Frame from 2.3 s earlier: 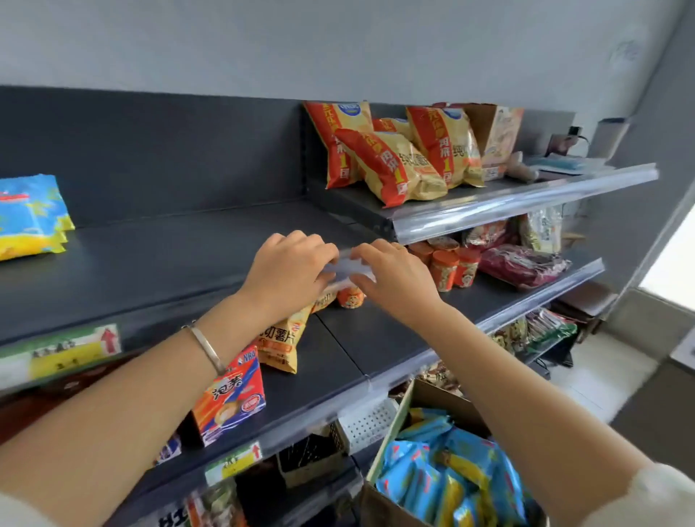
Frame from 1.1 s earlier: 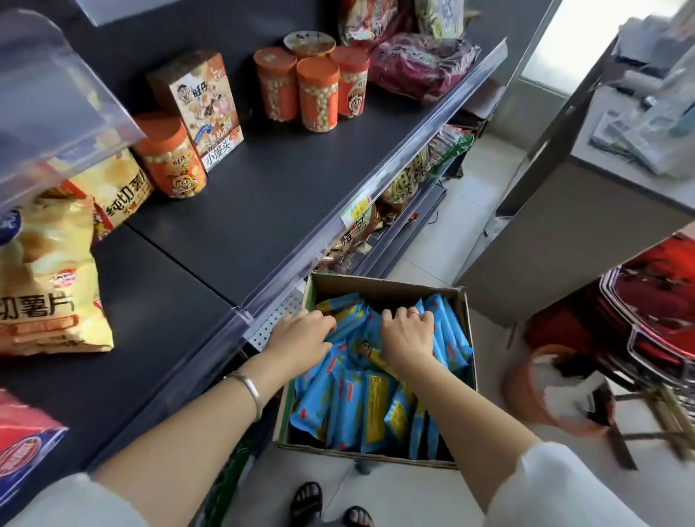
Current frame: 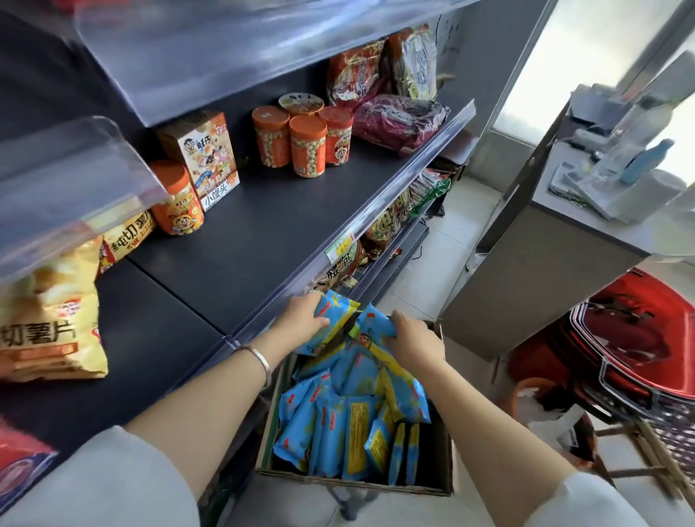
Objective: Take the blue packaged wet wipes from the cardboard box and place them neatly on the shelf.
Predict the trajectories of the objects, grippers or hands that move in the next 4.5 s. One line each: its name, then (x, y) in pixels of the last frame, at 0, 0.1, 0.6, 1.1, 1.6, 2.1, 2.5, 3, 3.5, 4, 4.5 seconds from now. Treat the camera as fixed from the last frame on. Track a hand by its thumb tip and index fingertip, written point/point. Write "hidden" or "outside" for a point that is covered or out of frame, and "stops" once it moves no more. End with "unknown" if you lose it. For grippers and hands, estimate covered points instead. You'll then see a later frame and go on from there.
blue wet wipes pack: (329, 321) (329, 316) (281, 233) hidden hidden hidden hidden hidden hidden hidden hidden
blue wet wipes pack: (377, 335) (379, 318) (343, 200) outside outside outside outside outside stops
left hand: (328, 318)/(323, 307) (326, 310)/(319, 298) (255, 191)/(233, 139) unknown
right hand: (391, 333)/(394, 325) (399, 322)/(399, 313) (382, 216)/(391, 198) unknown

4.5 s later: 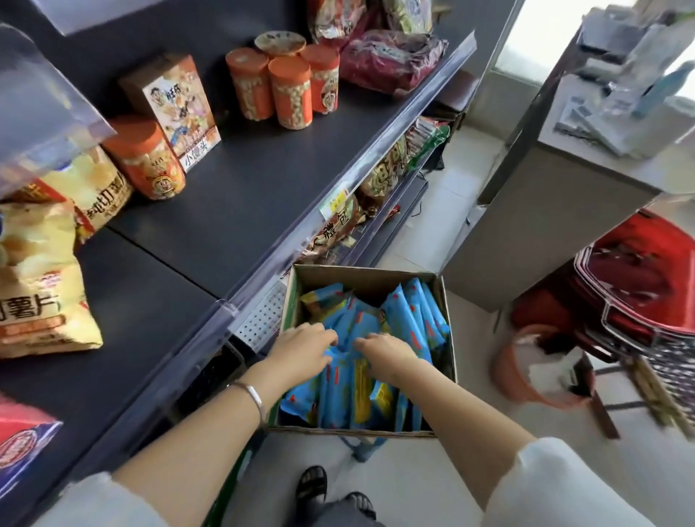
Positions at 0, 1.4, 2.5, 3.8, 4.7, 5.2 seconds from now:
blue wet wipes pack: hidden (366, 311) (312, 333) hidden hidden hidden
left hand: (333, 349)/(338, 336) (350, 303)/(343, 267) (312, 328)/(308, 310) unknown
right hand: (370, 357)/(361, 343) (375, 304)/(381, 292) (353, 386)/(349, 367) unknown

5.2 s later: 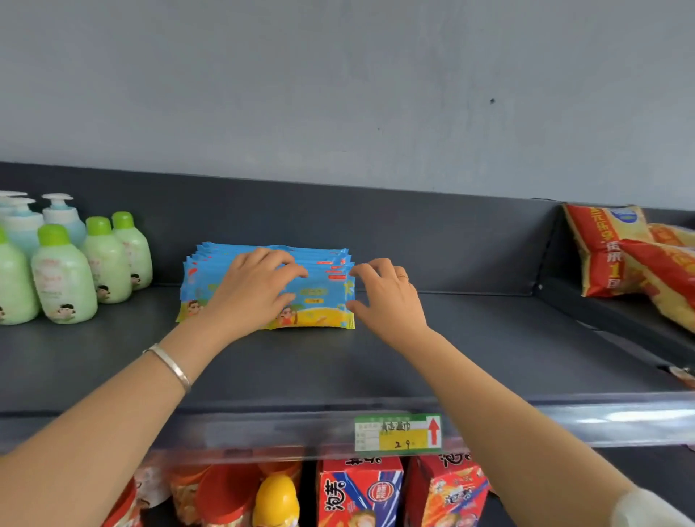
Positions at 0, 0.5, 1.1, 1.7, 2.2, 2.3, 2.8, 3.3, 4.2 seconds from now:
blue wet wipes pack: hidden hidden hidden outside outside outside outside outside (271, 291)
blue wet wipes pack: hidden hidden hidden outside outside outside outside outside (378, 304)
left hand: (292, 292)/(305, 270) (609, 386)/(612, 369) outside outside outside outside outside outside (275, 272)/(292, 252)
right hand: (351, 297)/(352, 268) (652, 415)/(648, 390) outside outside outside outside outside outside (391, 278)/(401, 278)

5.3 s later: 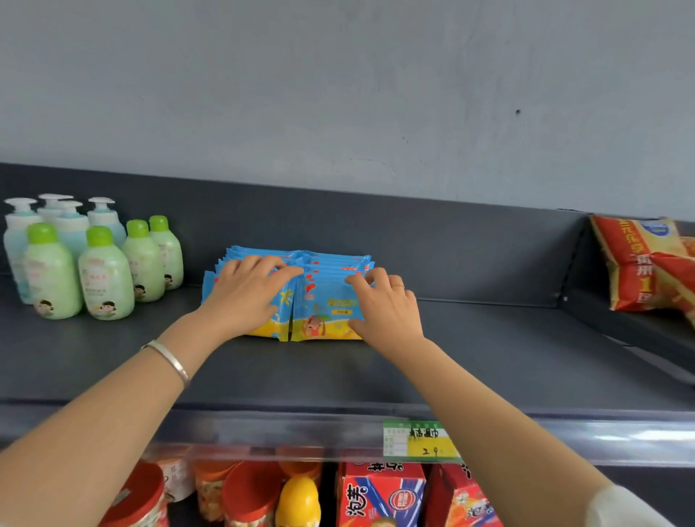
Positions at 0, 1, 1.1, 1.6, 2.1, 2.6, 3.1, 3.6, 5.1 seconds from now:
blue wet wipes pack: (252, 306) hidden hidden hidden hidden hidden hidden hidden (187, 335)
blue wet wipes pack: (333, 311) (467, 391) stops
left hand: (274, 298)/(301, 260) outside outside outside outside outside outside outside outside
right hand: (353, 312)/(351, 275) outside outside outside outside outside outside outside outside

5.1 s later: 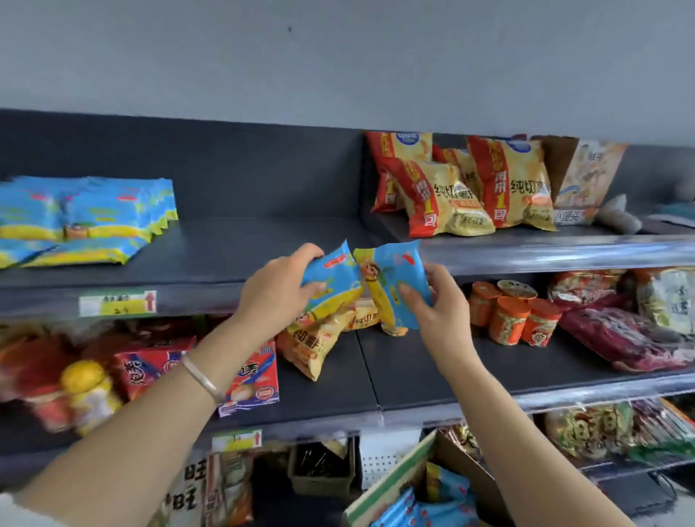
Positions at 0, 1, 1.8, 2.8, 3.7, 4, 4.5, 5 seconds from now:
blue wet wipes pack: (16, 253) (16, 253) (16, 253) (16, 253) (16, 253) (86, 280) (106, 283) (126, 269)
blue wet wipes pack: (85, 252) hidden (121, 251) (116, 231) hidden hidden hidden hidden
blue wet wipes pack: (324, 287) outside outside outside outside outside outside outside
blue wet wipes pack: (393, 285) (79, 232) (99, 265) (109, 229) (95, 224) (84, 222) (98, 221) (98, 221)
left hand: (326, 277)/(321, 256) outside (43, 258)/(76, 224) (74, 232)/(70, 192) (49, 220)/(43, 195) (11, 216)/(15, 202) outside outside
right hand: (400, 286)/(406, 277) (54, 221)/(56, 198) (76, 237)/(76, 231) (84, 203)/(92, 196) (86, 226)/(86, 180) (43, 212)/(43, 186) outside outside/(7, 240)

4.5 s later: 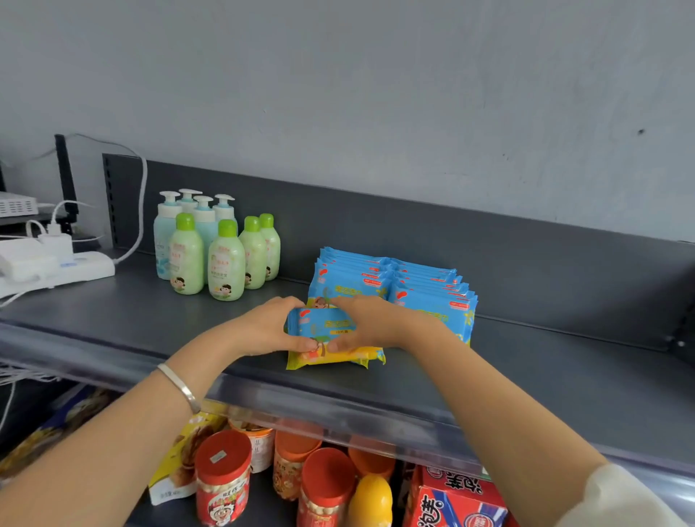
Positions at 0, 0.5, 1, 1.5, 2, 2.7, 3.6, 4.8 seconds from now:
blue wet wipes pack: (350, 358) (356, 344) (356, 344) (371, 313) hidden hidden hidden hidden
blue wet wipes pack: (332, 337) (286, 339) (286, 339) (325, 306) (344, 304) (341, 301) (461, 361) hidden
left hand: (318, 345)/(311, 308) (283, 333)/(287, 300) (294, 343)/(294, 294) (322, 313)/(314, 266) (334, 315)/(326, 270) (326, 300)/(319, 262) outside outside
right hand: (326, 344)/(328, 297) (324, 312)/(337, 321) (330, 309)/(341, 318) (338, 268)/(332, 265) (344, 305)/(348, 269) (351, 302)/(356, 264) outside outside

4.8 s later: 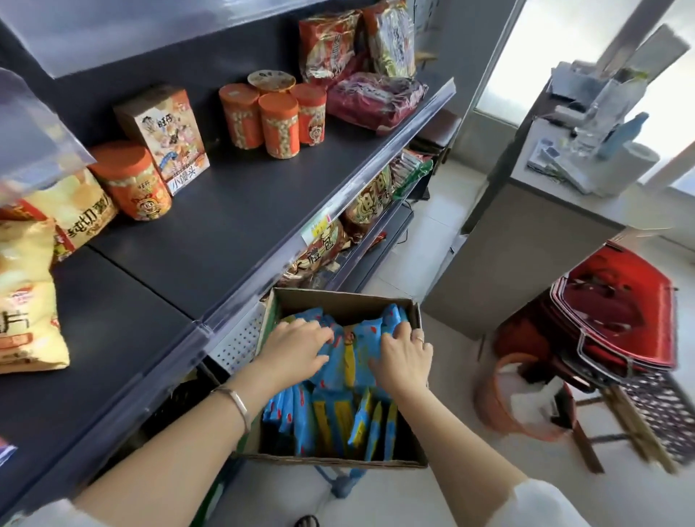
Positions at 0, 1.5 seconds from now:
left hand: (332, 349)/(333, 333) (301, 346)/(296, 342)
right hand: (377, 352)/(385, 340) (386, 355)/(380, 313)

